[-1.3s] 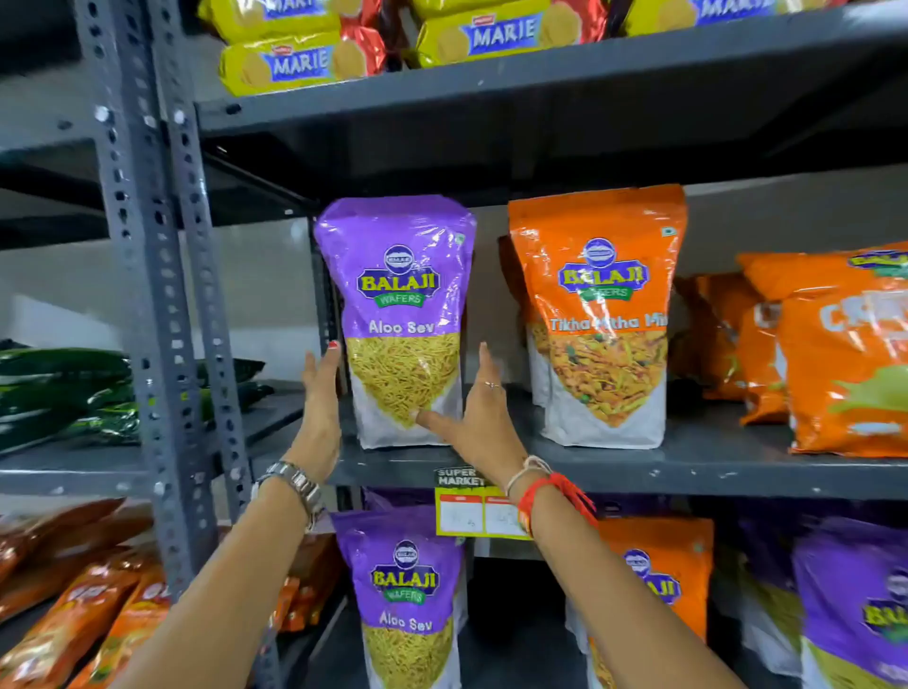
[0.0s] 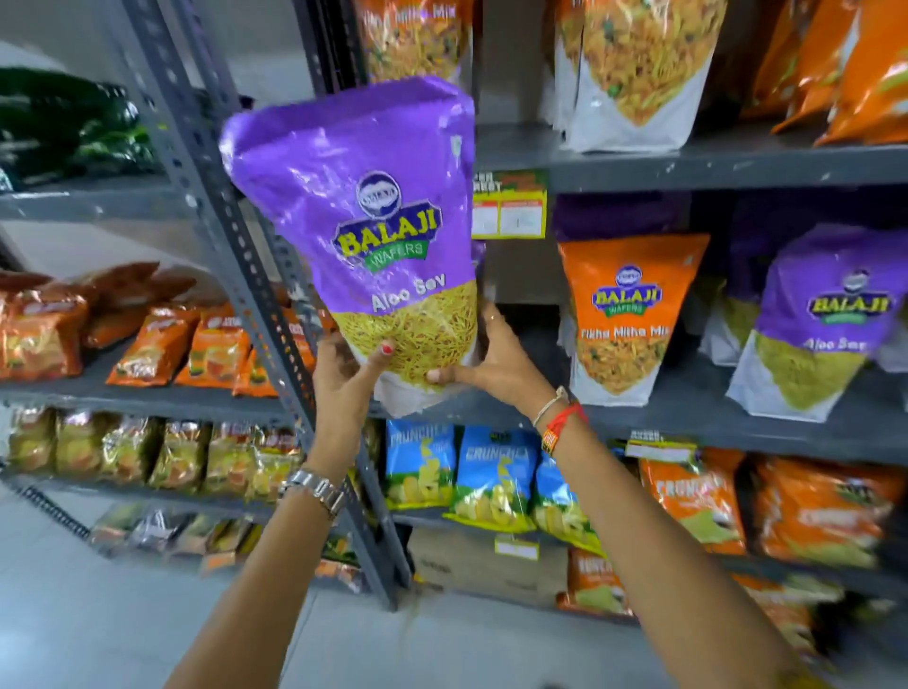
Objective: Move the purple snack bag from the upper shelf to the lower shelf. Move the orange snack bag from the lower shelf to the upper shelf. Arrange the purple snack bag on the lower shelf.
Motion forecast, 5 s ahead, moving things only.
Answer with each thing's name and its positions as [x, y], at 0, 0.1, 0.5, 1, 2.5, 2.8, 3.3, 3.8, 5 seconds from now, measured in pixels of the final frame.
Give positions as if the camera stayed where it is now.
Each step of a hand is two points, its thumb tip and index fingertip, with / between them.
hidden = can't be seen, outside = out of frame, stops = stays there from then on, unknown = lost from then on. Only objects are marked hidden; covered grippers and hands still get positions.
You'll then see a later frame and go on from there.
purple Aloo Sev snack bag: [383, 249] [407, 295] [478, 344] [504, 312] [502, 302] stops
orange Tikha Mitha Mix snack bag: [624, 318] [624, 318] [624, 318] [624, 318] [657, 288] [639, 156] outside outside [424, 105]
left hand: [389, 343]/[369, 333] [408, 381]/[389, 372] [483, 417]/[454, 405] [504, 369]/[475, 365] [604, 352]/[592, 321] [582, 242]/[578, 209] [447, 26]/[445, 9] [365, 32]/[358, 33] [430, 309]/[434, 307]
right hand: [428, 376]/[455, 308] [450, 410]/[469, 344] [504, 442]/[518, 385] [510, 380]/[533, 348] [638, 361]/[692, 342] [626, 258]/[690, 238] [488, 34]/[548, 33] [418, 58]/[447, 51] [554, 295]/[564, 289]

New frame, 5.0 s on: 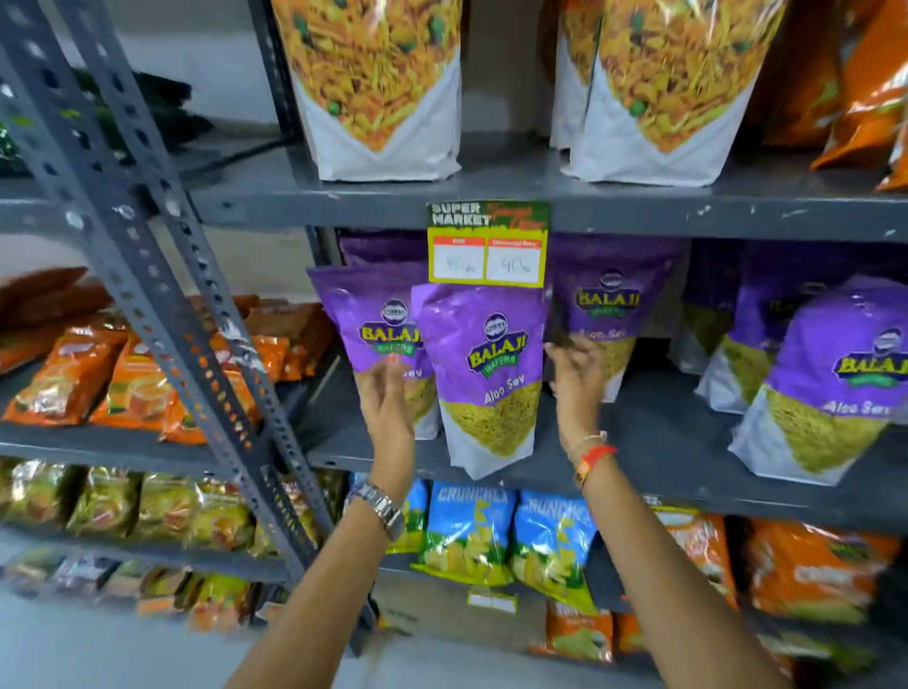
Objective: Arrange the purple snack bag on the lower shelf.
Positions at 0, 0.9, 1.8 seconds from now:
purple Aloo Sev snack bag: [485, 372] [605, 349] [634, 352]
left hand: [396, 361]/[401, 359] [553, 368]/[551, 369] [583, 374]/[577, 376]
right hand: [546, 345]/[557, 335] [615, 368]/[610, 371] [640, 376]/[636, 383]

